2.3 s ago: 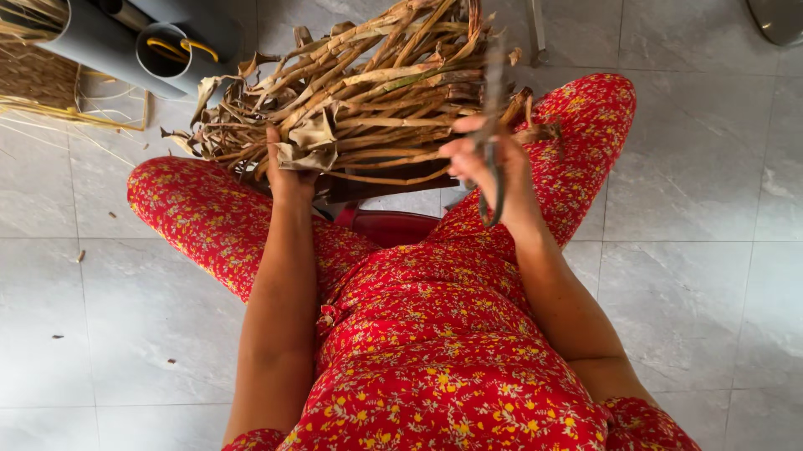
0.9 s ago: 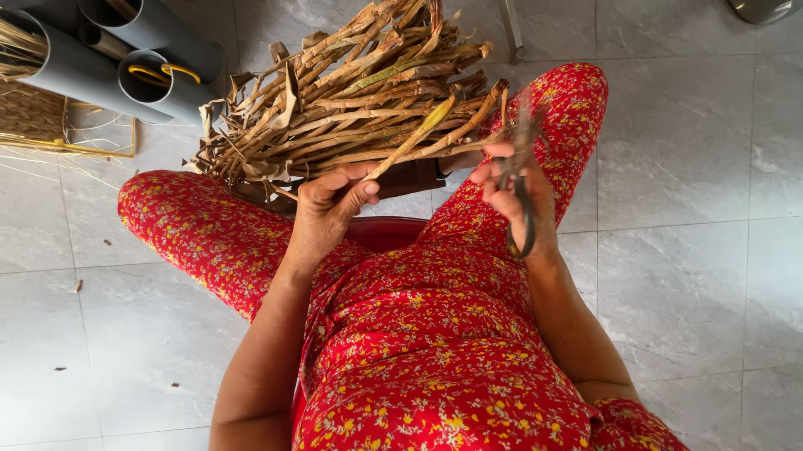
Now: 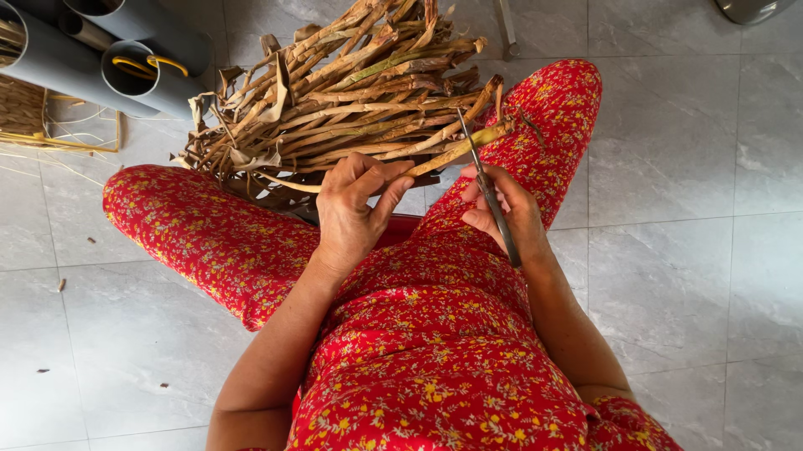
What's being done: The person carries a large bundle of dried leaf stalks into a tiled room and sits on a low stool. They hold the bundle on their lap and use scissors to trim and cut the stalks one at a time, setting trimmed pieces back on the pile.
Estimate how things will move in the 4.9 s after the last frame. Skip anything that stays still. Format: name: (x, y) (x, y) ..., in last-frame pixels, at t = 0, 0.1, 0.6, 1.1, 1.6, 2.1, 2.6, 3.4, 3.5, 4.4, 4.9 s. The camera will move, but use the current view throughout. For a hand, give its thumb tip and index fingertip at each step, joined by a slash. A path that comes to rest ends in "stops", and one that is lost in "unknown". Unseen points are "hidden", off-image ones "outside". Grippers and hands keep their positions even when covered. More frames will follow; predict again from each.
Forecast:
black-handled scissors: (487, 188) (490, 188) (509, 198) (506, 179) (480, 171) (505, 184) (510, 200) (505, 215) stops
small bunch of dried stalks: (420, 169) (425, 169) (440, 174) (362, 162) (207, 93) (433, 124) (403, 156) (426, 188) (425, 187) (422, 185) (406, 93)
left hand: (413, 182)/(408, 163) (418, 182)/(414, 163) (436, 186)/(432, 168) (358, 197)/(362, 188) (294, 136)/(276, 123) (431, 143)/(419, 134) (399, 176)/(397, 154) (427, 206)/(420, 189) (427, 205)/(422, 186) (424, 203)/(422, 185) (400, 107)/(397, 97)
right hand: (459, 214)/(467, 171) (462, 215)/(473, 171) (486, 221)/(491, 199) (492, 193)/(488, 172) (477, 185)/(468, 163) (509, 195)/(495, 172) (503, 225)/(506, 177) (499, 233)/(500, 207) (500, 231)/(501, 207) (493, 233)/(497, 204) (494, 226)/(496, 202)

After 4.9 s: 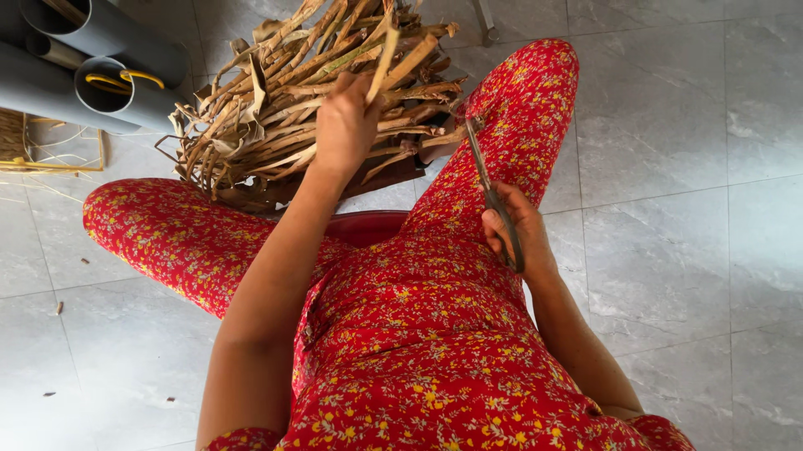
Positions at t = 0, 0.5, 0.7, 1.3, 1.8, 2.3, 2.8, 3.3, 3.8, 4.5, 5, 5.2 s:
black-handled scissors: (492, 198) (478, 199) (486, 185) (486, 181) (484, 183) (490, 177) (469, 175) (475, 176) (457, 182) (468, 171) (480, 163) (494, 153)
small bunch of dried stalks: (383, 81) (372, 98) (359, 115) (373, 147) (373, 149) (349, 132) (359, 97) (360, 107) (334, 123) (350, 136) (358, 138) (383, 147)
left hand: (378, 97)/(374, 87) (378, 114)/(362, 111) (367, 132)/(361, 129) (381, 166)/(375, 161) (380, 168)/(374, 163) (361, 147)/(353, 133) (376, 123)/(358, 118) (368, 126)/(354, 121) (360, 146)/(353, 134) (359, 158)/(357, 157) (367, 163)/(348, 157) (364, 169)/(355, 174)
right hand: (484, 214)/(484, 189) (472, 223)/(477, 187) (471, 211)/(482, 169) (472, 200)/(481, 160) (470, 206)/(477, 169) (480, 194)/(479, 168) (465, 190)/(458, 166) (472, 190)/(463, 167) (439, 211)/(444, 154) (449, 195)/(456, 148) (468, 179)/(463, 155) (485, 163)/(478, 146)

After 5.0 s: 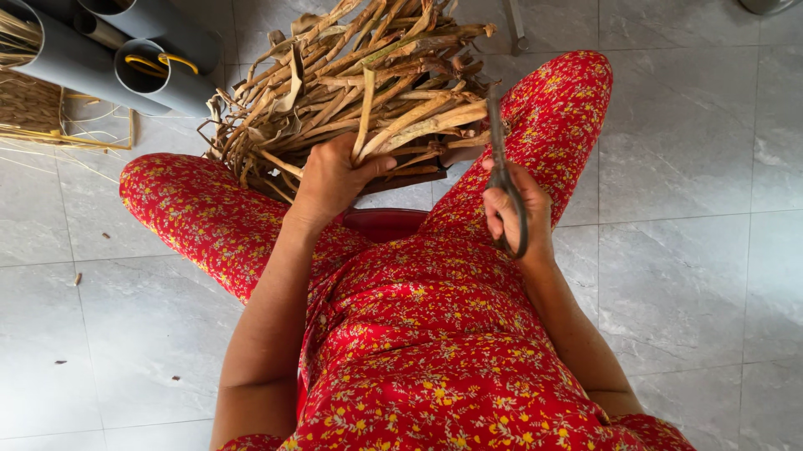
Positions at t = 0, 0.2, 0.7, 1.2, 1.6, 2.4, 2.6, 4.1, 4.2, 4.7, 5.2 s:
black-handled scissors: (501, 173) (514, 164) (514, 163) (510, 169) (481, 186) (495, 179) (503, 174) (404, 193) (402, 192) (459, 160) (477, 122)
small bunch of dried stalks: (383, 138) (404, 149) (399, 165) (333, 115) (357, 127) (387, 146) (319, 101) (280, 74) (286, 73) (404, 144) (381, 166)
left hand: (389, 163)/(371, 155) (384, 169)/(374, 173) (378, 176)/(374, 171) (352, 148)/(345, 140) (371, 159)/(367, 150) (392, 174)/(379, 150) (352, 131)/(340, 120) (325, 82)/(312, 82) (326, 83)/(312, 80) (383, 168)/(376, 156) (359, 178)/(356, 175)
right hand: (487, 187)/(484, 164) (505, 173)/(500, 156) (506, 173)/(500, 155) (501, 183)/(495, 157) (457, 209)/(470, 161) (477, 194)/(483, 165) (488, 188)/(489, 165) (397, 213)/(404, 187) (397, 210)/(402, 186) (439, 143)/(436, 142) (475, 124)/(467, 115)

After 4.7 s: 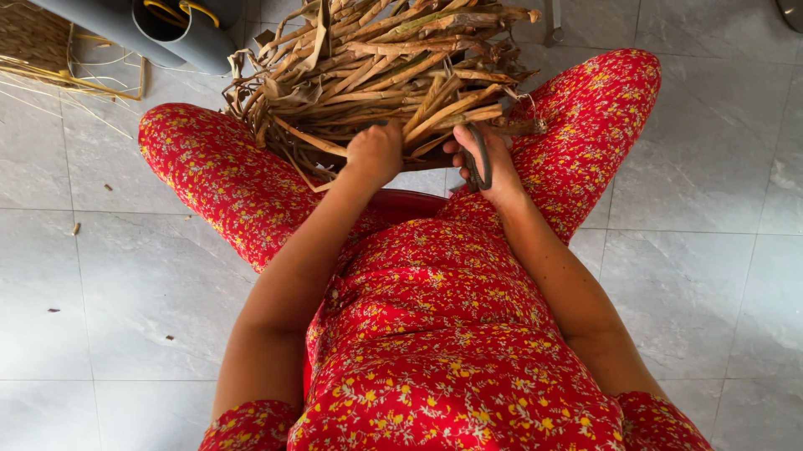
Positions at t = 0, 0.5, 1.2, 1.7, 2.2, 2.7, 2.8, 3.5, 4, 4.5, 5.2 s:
black-handled scissors: (476, 148) (499, 110) (492, 166) (502, 169) (553, 142) (557, 139) (556, 138) (502, 158) (496, 167) (506, 162) (507, 160)
small bunch of dried stalks: (420, 125) (393, 146) (363, 81) (410, 106) (383, 49) (408, 64) (405, 65) (385, 75) (358, 64) (401, 97) (407, 101)
left hand: (397, 148)/(391, 135) (371, 156)/(367, 152) (391, 127)/(389, 112) (411, 144)/(402, 109) (390, 93)/(381, 89) (384, 89)/(379, 72) (389, 95)/(375, 77) (392, 121)/(384, 111) (383, 108)/(378, 98) (409, 139)/(398, 133) (413, 141)/(407, 124)
right hand: (458, 128)/(454, 127) (498, 111)/(489, 102) (489, 170)/(481, 142) (484, 188)/(495, 146) (538, 161)/(540, 133) (547, 152)/(546, 127) (544, 151)/(544, 126) (492, 176)/(495, 145) (491, 180)/(488, 152) (494, 181)/(493, 149) (508, 180)/(493, 152)

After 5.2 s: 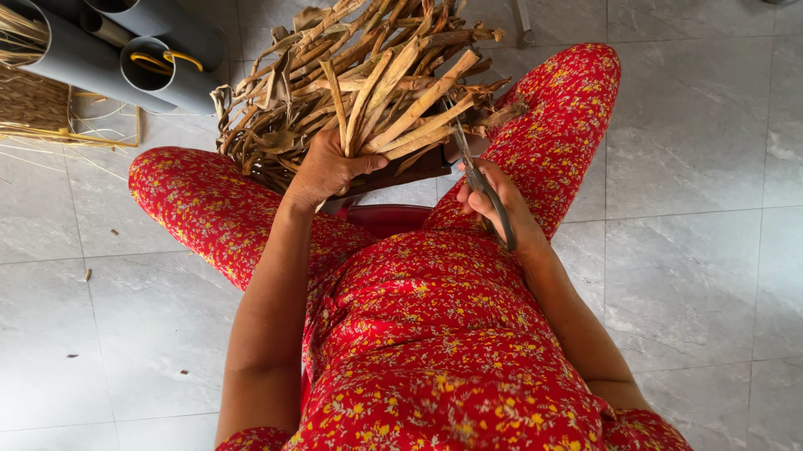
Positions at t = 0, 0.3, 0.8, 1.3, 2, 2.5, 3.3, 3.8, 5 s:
black-handled scissors: (473, 173) (484, 174) (489, 162) (487, 162) (477, 157) (483, 159) (499, 158) (515, 119) (571, 98)
small bunch of dried stalks: (374, 128) (377, 127) (346, 61) (363, 54) (358, 101) (372, 107) (390, 114) (404, 116) (331, 58)
left hand: (384, 164)/(377, 149) (388, 166)/(385, 154) (358, 94)/(343, 84) (350, 84)/(339, 70) (379, 140)/(369, 112) (381, 140)/(375, 124) (397, 149)/(389, 133) (409, 153)/(404, 126) (367, 99)/(353, 86)
right hand: (473, 193)/(462, 166) (477, 187)/(471, 176) (485, 170)/(475, 162) (483, 171)/(473, 162) (463, 174)/(468, 140) (465, 174)/(473, 137) (482, 173)/(486, 147) (482, 148)/(505, 105) (530, 132)/(562, 80)

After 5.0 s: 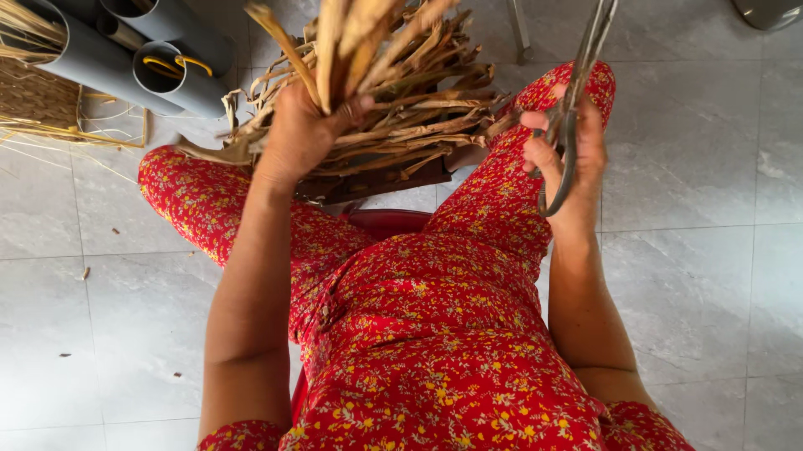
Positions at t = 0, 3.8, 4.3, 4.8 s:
black-handled scissors: (565, 113) (306, 134) (311, 148) (405, 155)
small bunch of dried stalks: (339, 69) hidden hidden (100, 39)
right hand: (526, 144)/(556, 96) (311, 174)/(312, 118) (325, 182)/(325, 136) (432, 180)/(392, 155)

